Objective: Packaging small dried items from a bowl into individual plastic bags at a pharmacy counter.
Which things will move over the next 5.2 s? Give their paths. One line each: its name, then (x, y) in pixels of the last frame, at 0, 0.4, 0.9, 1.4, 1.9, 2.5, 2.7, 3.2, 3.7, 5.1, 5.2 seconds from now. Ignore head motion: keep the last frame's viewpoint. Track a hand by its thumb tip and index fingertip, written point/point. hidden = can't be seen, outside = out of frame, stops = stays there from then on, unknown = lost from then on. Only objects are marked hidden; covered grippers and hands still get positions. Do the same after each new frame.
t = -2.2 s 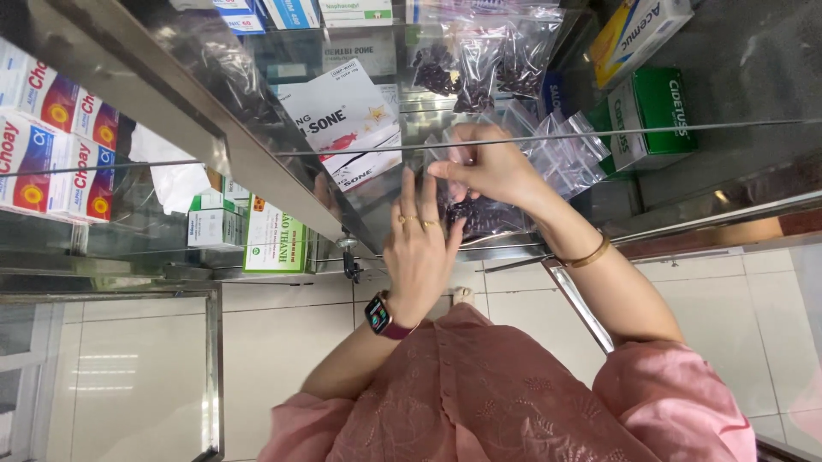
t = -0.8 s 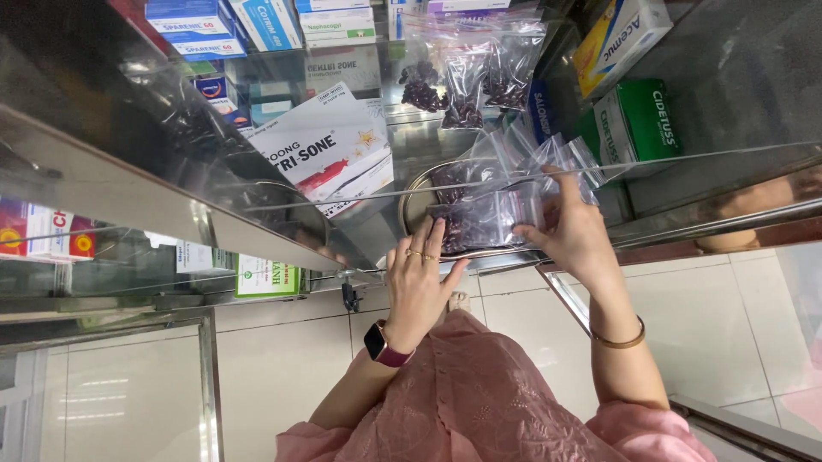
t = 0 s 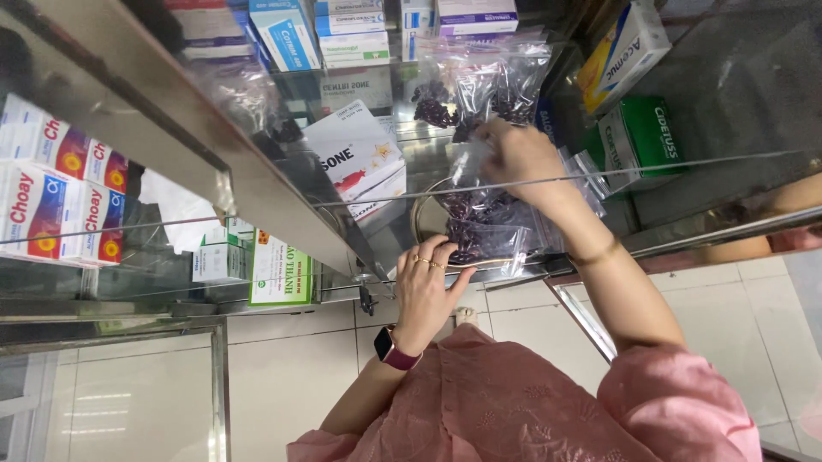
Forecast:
clear zip bag of dark dried pieces: (473, 98) (473, 98) (469, 101) (478, 88) (456, 187) (470, 187) (470, 187) hidden hidden hidden hidden
clear zip bag of dark dried pieces: (437, 94) (437, 94) (437, 94) (437, 94) (437, 94) (440, 95) (440, 91) (461, 214) (471, 216) hidden hidden
left hand: (475, 268)/(456, 247) (473, 267)/(459, 244) (470, 267)/(457, 242) (476, 269)/(455, 237) (461, 252)/(439, 224) (478, 255)/(455, 220) (472, 258)/(456, 229) (466, 254)/(448, 228) (467, 257)/(454, 231) (461, 259)/(465, 245) (463, 259)/(470, 248)
right hand: (483, 169)/(481, 138) (491, 170)/(506, 135) (488, 84)/(486, 59) (510, 79)/(512, 76) (477, 182)/(476, 180) (457, 86)/(460, 48) (458, 78)/(458, 83) (478, 212)/(479, 175) (508, 172)/(529, 135) (516, 246)/(537, 217) (527, 231)/(541, 208)

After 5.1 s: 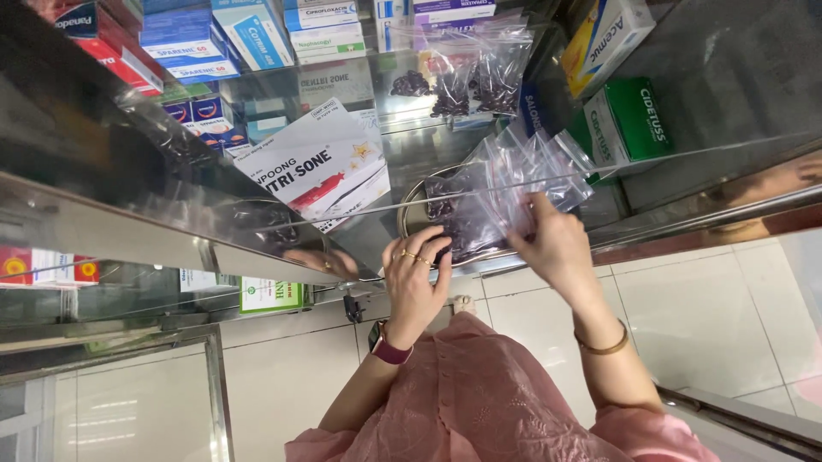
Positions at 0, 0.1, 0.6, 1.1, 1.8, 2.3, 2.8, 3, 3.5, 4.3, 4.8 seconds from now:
clear zip bag of dark dried pieces: (501, 74) (501, 74) (502, 71) (505, 76) (454, 208) (456, 207) (452, 195) (452, 195) (452, 195) hidden hidden
clear zip bag of dark dried pieces: (452, 81) (452, 81) (452, 81) (452, 81) (452, 81) (452, 81) (452, 81) (452, 81) (465, 67) (453, 211) (451, 185)
left hand: (450, 255)/(453, 241) (452, 255)/(458, 244) (453, 259)/(437, 230) (447, 260)/(435, 237) (445, 251)/(427, 222) (425, 243)/(423, 239) (451, 248)/(443, 241) (445, 250)/(442, 241) (458, 256)/(447, 242) (454, 245)/(426, 209) (431, 239)/(421, 222)
right hand: (506, 239)/(527, 207) (517, 223)/(530, 198) (501, 76)/outside (535, 57)/(540, 60) (471, 206)/(489, 217) (464, 210)/(464, 162) (492, 156)/(505, 127) (493, 94)/(503, 54) (487, 56)/(497, 61) (475, 223)/(481, 242) (492, 162)/(493, 159)

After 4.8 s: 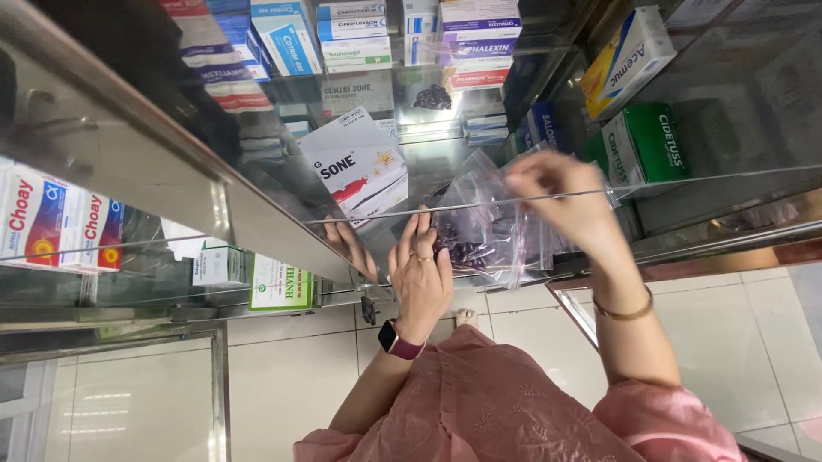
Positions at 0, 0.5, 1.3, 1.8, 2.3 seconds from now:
clear zip bag of dark dried pieces: (433, 90) (433, 90) (433, 90) (432, 85) (475, 213)
left hand: (445, 249)/(436, 232) (461, 255)/(461, 222) (464, 254)/(441, 234) (465, 258)/(443, 232) (462, 250)/(428, 211)
right hand: (510, 177)/(511, 175) (464, 283)/(479, 214) (465, 258)/(455, 217) (439, 58)/(440, 41) (472, 211)/(478, 200)

